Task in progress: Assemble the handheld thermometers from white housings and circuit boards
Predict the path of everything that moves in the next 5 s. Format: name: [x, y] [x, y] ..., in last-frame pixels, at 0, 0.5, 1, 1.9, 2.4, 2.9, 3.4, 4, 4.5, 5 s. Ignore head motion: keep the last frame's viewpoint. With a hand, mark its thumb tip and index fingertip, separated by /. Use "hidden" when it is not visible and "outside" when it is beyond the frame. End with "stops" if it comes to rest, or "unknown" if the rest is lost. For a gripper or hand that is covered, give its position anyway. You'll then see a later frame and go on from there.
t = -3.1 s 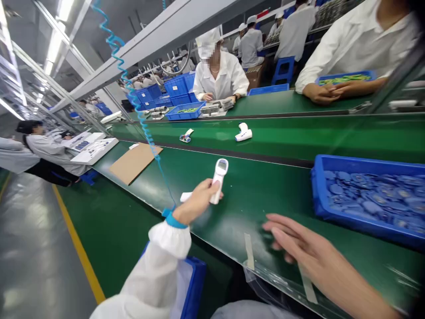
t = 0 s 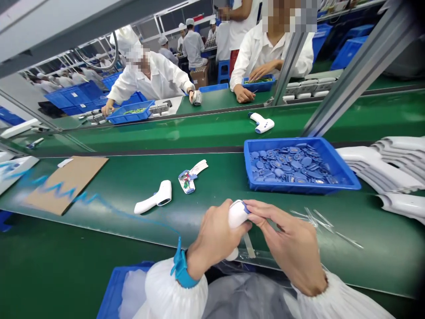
white handheld thermometer: [237, 218] [256, 221] [256, 249] [263, 230] [301, 249] [195, 131] [208, 131] stops
white handheld thermometer: [155, 198] [155, 198] [155, 198] [155, 198] [155, 198] [155, 198] [159, 199] [255, 239] [245, 215] [253, 208]
small blue battery cover: [246, 208] hidden hidden hidden hidden [212, 130] [223, 127] stops
left hand: [249, 222]/[237, 220] [260, 228]/[255, 225] [244, 207]/[237, 227] [288, 246]/[268, 211] [314, 281]/[297, 247] [178, 131]/[176, 135] [159, 219]/[153, 219] [244, 236]/[253, 232] [255, 214]/[249, 217] [264, 215]/[261, 208]
right hand: [252, 214]/[245, 214] [272, 220]/[264, 214] [252, 245]/[251, 253] [265, 248]/[254, 250] [275, 255]/[259, 253] unknown

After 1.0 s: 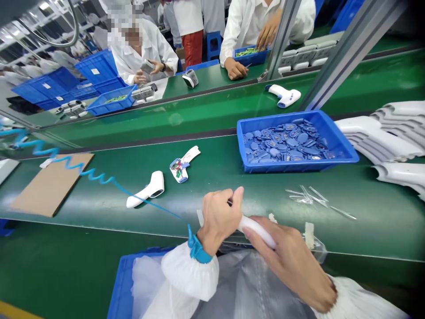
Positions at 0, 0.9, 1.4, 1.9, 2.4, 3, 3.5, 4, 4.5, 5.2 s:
white handheld thermometer: [252, 228] [258, 210] [294, 224] [183, 117] [198, 116] stops
white handheld thermometer: [147, 191] [147, 191] [147, 191] [147, 191] [128, 200] [256, 224] [244, 198] [248, 190] [256, 192] [253, 203]
small blue battery cover: hidden hidden hidden [201, 114] [212, 109] stops
small blue battery cover: hidden hidden hidden hidden hidden hidden hidden [267, 183] [277, 207] [290, 241]
left hand: [237, 192]/[230, 212] [283, 229]/[261, 194] [310, 263]/[293, 229] [161, 116]/[159, 122] [150, 213]/[145, 213] [238, 221]/[247, 215] [248, 198]/[243, 201] [257, 199]/[254, 192] [256, 198]/[256, 194] [230, 184]/[235, 190]
right hand: [246, 229]/[245, 236] [259, 231]/[249, 233] [269, 237]/[254, 235] unknown

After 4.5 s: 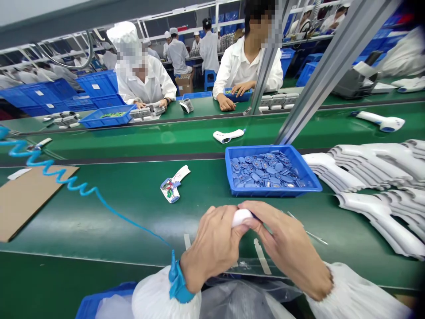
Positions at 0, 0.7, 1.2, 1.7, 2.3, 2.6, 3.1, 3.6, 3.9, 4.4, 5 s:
white handheld thermometer: [240, 217] [238, 228] [238, 241] [277, 259] [249, 243] [249, 237] [169, 132] [225, 133] stops
thermometer body with circuit board: [173, 185] [173, 185] [173, 185] [173, 185] [173, 185] [173, 185] [173, 185] [176, 184] [191, 206] [209, 206] [227, 232]
white housing half shell: hidden hidden hidden hidden hidden hidden hidden hidden hidden [327, 205] [372, 208]
small blue battery cover: [259, 232] [271, 267] hidden hidden [298, 268] [290, 258] [188, 128] hidden hidden hidden hidden
left hand: [242, 222]/[242, 219] [219, 208]/[223, 213] [228, 197]/[226, 210] [298, 280]/[293, 249] [237, 205]/[228, 217] [232, 200]/[222, 220] [162, 134]/[159, 139] [181, 190]/[176, 190] [193, 214]/[194, 207] [194, 220]/[205, 215] [227, 225]/[223, 226]
right hand: [247, 217]/[239, 209] [247, 233]/[247, 253] [232, 241]/[229, 251] unknown

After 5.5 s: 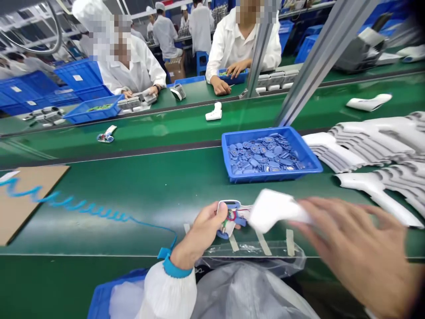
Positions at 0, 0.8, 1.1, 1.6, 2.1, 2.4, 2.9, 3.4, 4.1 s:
thermometer body with circuit board: [232, 217] [229, 225] [233, 227] [238, 222] [212, 208] [210, 197] [213, 201] [229, 204] [230, 221]
white housing half shell: [279, 209] [227, 229] [231, 231] [236, 225] [209, 213] [211, 199] [213, 203] [229, 205] [233, 219]
small blue battery cover: hidden hidden hidden hidden hidden hidden [228, 180] [240, 201] [260, 236]
left hand: [229, 201]/[238, 212] [240, 234]/[241, 232] [246, 237]/[251, 229] [253, 233]/[243, 222] [208, 217]/[205, 204] [206, 205]/[206, 196] [220, 198]/[218, 205] [232, 207]/[231, 205] [212, 201]/[214, 210]
right hand: [288, 224]/[285, 208] [219, 198]/[234, 218] [228, 196]/[245, 221] [240, 195]/[249, 216] [237, 157]/[233, 157] [227, 150]/[229, 153] [234, 182]/[227, 179] [239, 198]/[229, 192] [235, 211]/[239, 239]

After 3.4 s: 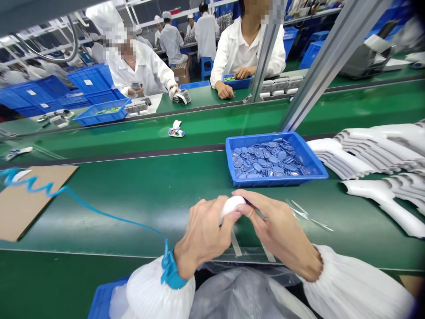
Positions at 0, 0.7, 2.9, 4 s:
thermometer body with circuit board: [232, 207] [233, 224] [282, 103] [282, 103]
thermometer body with circuit board: [176, 130] [176, 130] [221, 113] [223, 202]
white housing half shell: [232, 208] [235, 222] [184, 112] [184, 112]
small blue battery cover: [243, 204] [263, 240] hidden hidden
left hand: [235, 210]/[234, 208] [215, 203]/[217, 213] [193, 148]/[188, 149] [226, 208]/[217, 206]
right hand: [242, 202]/[232, 195] [238, 215]/[242, 243] [217, 106]/[226, 119] [296, 207]/[301, 217]

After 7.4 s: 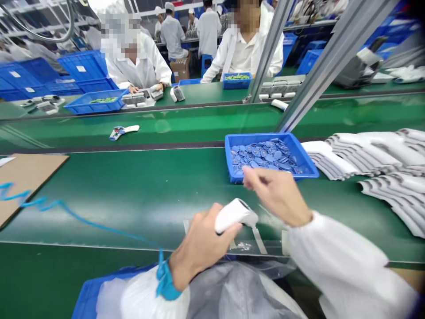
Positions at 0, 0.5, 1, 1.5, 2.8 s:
thermometer body with circuit board: [235, 215] [211, 197] [229, 190] [233, 191] [224, 215]
white housing half shell: [234, 217] [214, 197] [233, 190] [239, 191] [229, 213]
small blue battery cover: hidden [252, 161] [246, 178] [247, 189] [249, 231]
left hand: [234, 224]/[227, 218] [211, 205]/[208, 199] [232, 199]/[228, 194] [237, 198]/[236, 193] [206, 193]/[208, 208]
right hand: [246, 169]/[250, 186] [245, 159]/[253, 162] [251, 174]/[241, 172] [244, 194]/[237, 183] [234, 209]/[237, 230]

